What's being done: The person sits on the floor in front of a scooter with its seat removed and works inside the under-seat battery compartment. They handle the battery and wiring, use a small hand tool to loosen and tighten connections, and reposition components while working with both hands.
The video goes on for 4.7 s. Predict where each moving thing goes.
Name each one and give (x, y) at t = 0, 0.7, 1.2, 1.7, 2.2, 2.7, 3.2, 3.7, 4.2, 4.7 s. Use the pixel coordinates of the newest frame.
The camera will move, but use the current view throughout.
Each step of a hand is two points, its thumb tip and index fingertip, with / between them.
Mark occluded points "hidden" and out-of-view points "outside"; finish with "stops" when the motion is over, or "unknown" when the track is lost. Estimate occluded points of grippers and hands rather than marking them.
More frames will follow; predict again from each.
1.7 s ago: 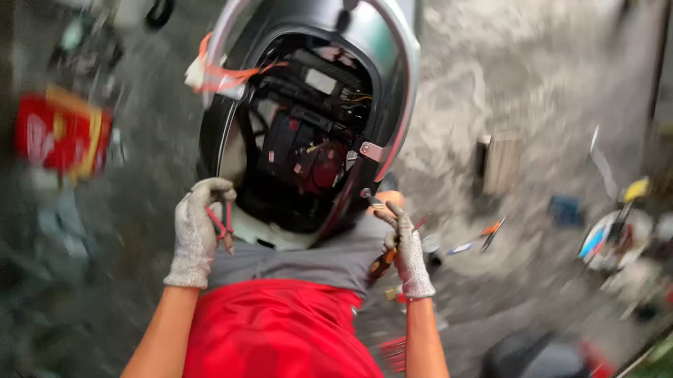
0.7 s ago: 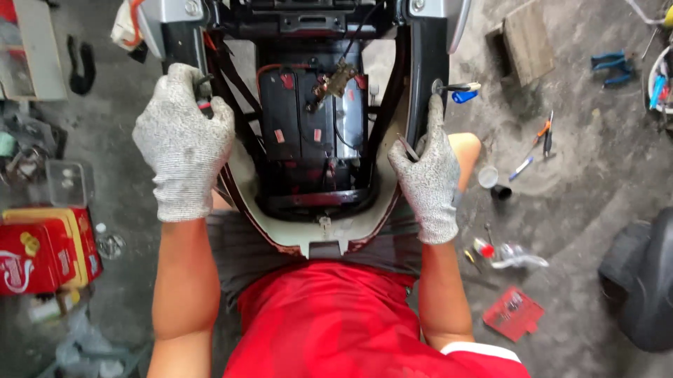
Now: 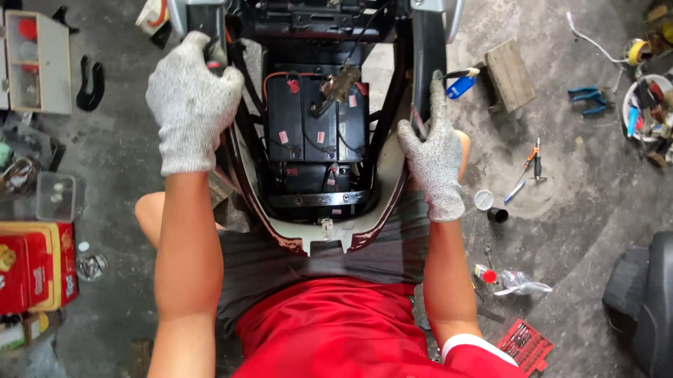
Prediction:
red-handled pliers: (214, 65) hidden hidden hidden (214, 46) (211, 52) (292, 221) (289, 119) (284, 123) (287, 124)
yellow and black screwdriver: (420, 126) (426, 120) (427, 190) (320, 176) (280, 102) (335, 142) (317, 122) stops
left hand: (223, 72)/(211, 54) (220, 66)/(212, 98) (220, 46)/(217, 65) (228, 43)/(212, 58) (227, 56)/(202, 44) (229, 63)/(207, 63) (278, 197)/(280, 185) (222, 196)/(234, 187) (227, 206)/(234, 175) (317, 259)/(321, 246)
right hand: (403, 125)/(440, 76) (402, 120)/(435, 73) (410, 129)/(431, 93) (323, 155)/(308, 127) (292, 118)/(288, 108) (294, 126)/(290, 102) (289, 235)/(291, 206) (292, 116)/(297, 125) (285, 130)/(302, 125) (325, 260)/(322, 240)

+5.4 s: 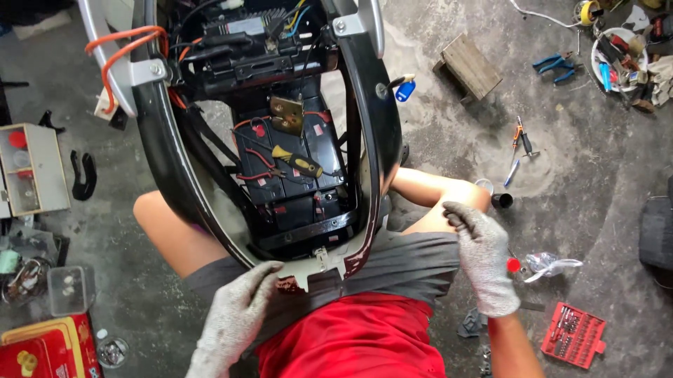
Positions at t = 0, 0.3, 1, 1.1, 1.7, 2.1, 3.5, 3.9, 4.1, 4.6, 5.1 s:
dark metal tweezers: hidden hidden hidden hidden hidden hidden (286, 232) (274, 253) (244, 188) (198, 45) (191, 39)
white wire connector: hidden hidden outside outside outside outside outside outside outside outside (234, 3)
left hand: (272, 277)/(273, 262) (278, 271)/(285, 259) (268, 275)/(281, 264) (267, 277)/(281, 265) (268, 281)/(281, 267) (267, 281)/(281, 267) (279, 263)/(272, 212) (270, 271)/(261, 215) (231, 205)/(233, 168) (204, 20)/(196, 15) (204, 6)/(195, 7)
right hand: (447, 216)/(449, 205) (420, 200)/(422, 191) (351, 29)/(349, 16) (353, 32)/(350, 19) (358, 44)/(359, 35) (356, 48)/(354, 24) (298, 250)/(295, 215) (285, 235)/(279, 222) (259, 154)/(253, 141) (240, 10)/outside (232, 7)/outside

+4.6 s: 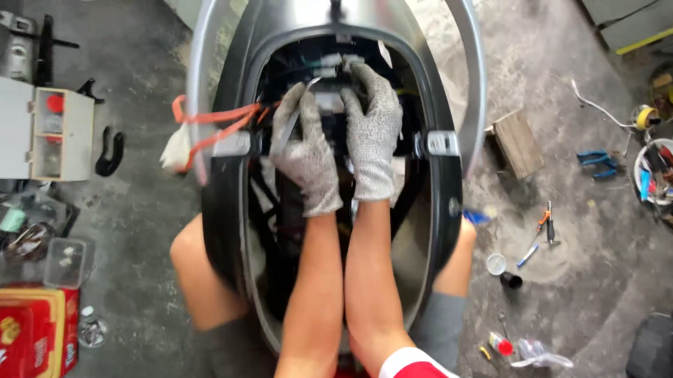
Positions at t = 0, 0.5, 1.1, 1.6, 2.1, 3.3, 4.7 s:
dark metal tweezers: (293, 116) (283, 98) (292, 91) (294, 88) (296, 91) (291, 82) (289, 81)
white wire connector: (350, 63) (328, 58) (329, 56) (331, 57) (333, 58) (328, 56) (326, 56)
left hand: (307, 95)/(300, 85) (304, 67)/(294, 63) (311, 66)/(307, 63) (314, 66)/(307, 59) (315, 67)/(308, 60) (306, 64)/(300, 58) (307, 64)/(301, 61)
right hand: (342, 86)/(354, 61) (327, 64)/(332, 50) (325, 63)/(332, 49) (323, 63)/(328, 50) (324, 64)/(330, 51) (324, 63)/(327, 48) (323, 68)/(324, 49)

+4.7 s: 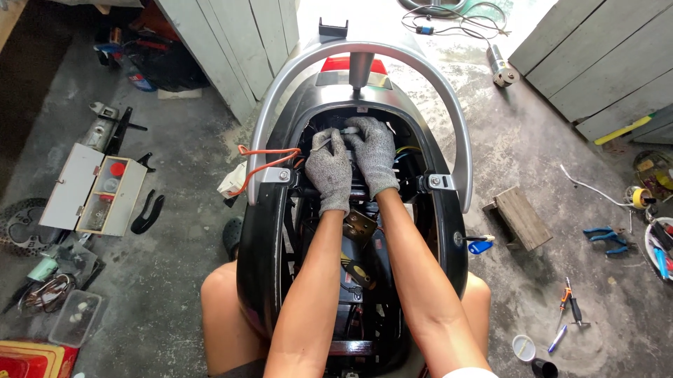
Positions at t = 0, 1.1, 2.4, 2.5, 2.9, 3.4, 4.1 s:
dark metal tweezers: (322, 145) (332, 141) (328, 143) (330, 142) (335, 141) (341, 142) (349, 140)
left hand: (337, 132)/(332, 132) (346, 131)/(340, 128) (343, 132)/(340, 132) (345, 131)/(342, 131) (350, 133)/(345, 131) (354, 134)/(350, 131) (359, 136)/(353, 131)

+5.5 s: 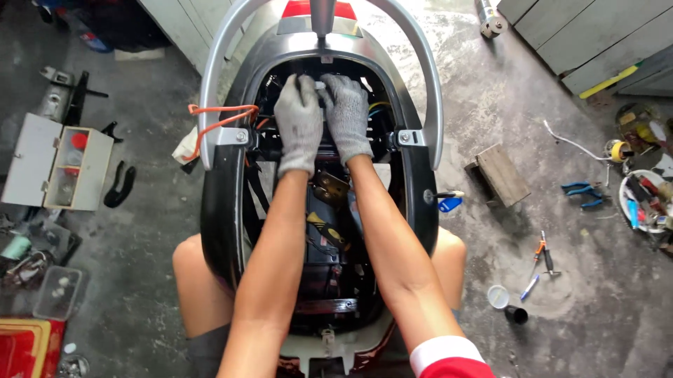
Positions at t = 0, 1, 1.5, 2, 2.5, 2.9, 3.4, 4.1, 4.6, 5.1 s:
dark metal tweezers: (298, 86) (284, 88) (277, 89) (297, 113) (302, 109) stops
left hand: (307, 80)/(307, 84) (321, 81)/(311, 83) (301, 77)/(303, 94) (313, 96)/(311, 84) stops

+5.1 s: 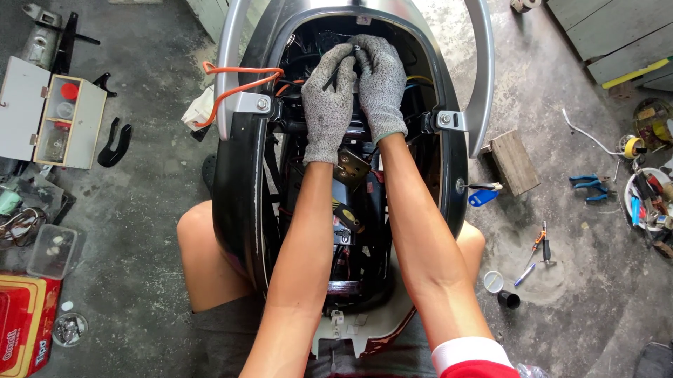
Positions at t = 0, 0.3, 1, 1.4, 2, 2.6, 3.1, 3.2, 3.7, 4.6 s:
left hand: (350, 61)/(349, 45) (349, 61)/(350, 45) (345, 60)/(345, 45) (346, 60)/(346, 45) (345, 60)/(346, 47) (346, 59)/(347, 45) (345, 62)/(345, 48) (345, 62)/(343, 47) (337, 60)/(332, 42) (349, 57)/(345, 42)
right hand: (360, 51)/(357, 41) (358, 52)/(355, 38) (356, 53)/(355, 39) (355, 51)/(354, 40) (355, 49)/(355, 39) (359, 56)/(348, 35) (353, 52)/(352, 40) (353, 53)/(353, 41) (348, 60)/(355, 49) (355, 52)/(361, 36)

